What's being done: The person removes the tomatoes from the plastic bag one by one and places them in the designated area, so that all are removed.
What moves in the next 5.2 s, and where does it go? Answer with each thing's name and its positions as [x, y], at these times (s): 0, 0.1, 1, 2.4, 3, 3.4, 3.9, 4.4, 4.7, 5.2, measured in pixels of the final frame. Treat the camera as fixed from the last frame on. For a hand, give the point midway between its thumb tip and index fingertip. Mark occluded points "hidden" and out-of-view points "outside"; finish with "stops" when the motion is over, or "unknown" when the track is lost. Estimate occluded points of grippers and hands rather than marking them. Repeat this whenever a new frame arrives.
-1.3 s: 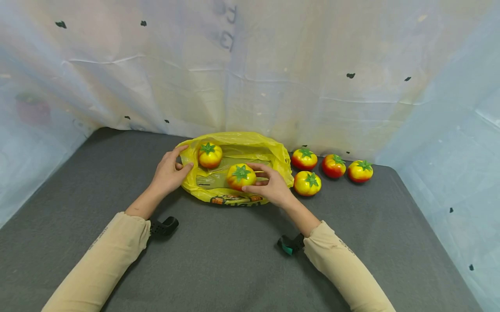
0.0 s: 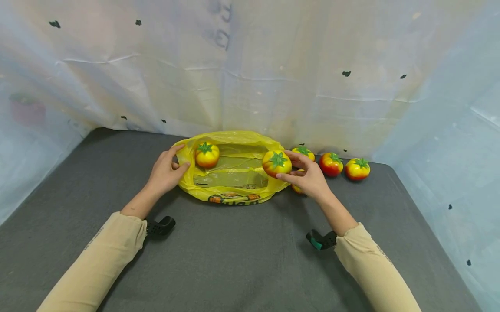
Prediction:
yellow-red tomato: [277, 164] [279, 162] [311, 157] [335, 183] [333, 187] stops
right hand: [278, 164] [281, 162] [313, 156] [337, 184] [337, 187] [345, 180] [334, 164] [315, 158] [301, 156] [279, 157]

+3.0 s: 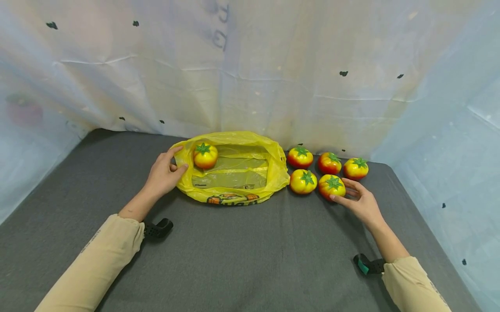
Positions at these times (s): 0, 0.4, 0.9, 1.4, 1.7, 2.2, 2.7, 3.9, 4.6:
right hand: [335, 187] [343, 180] [332, 164] [313, 158] [299, 156] [277, 157] [259, 159] [214, 156] [204, 152]

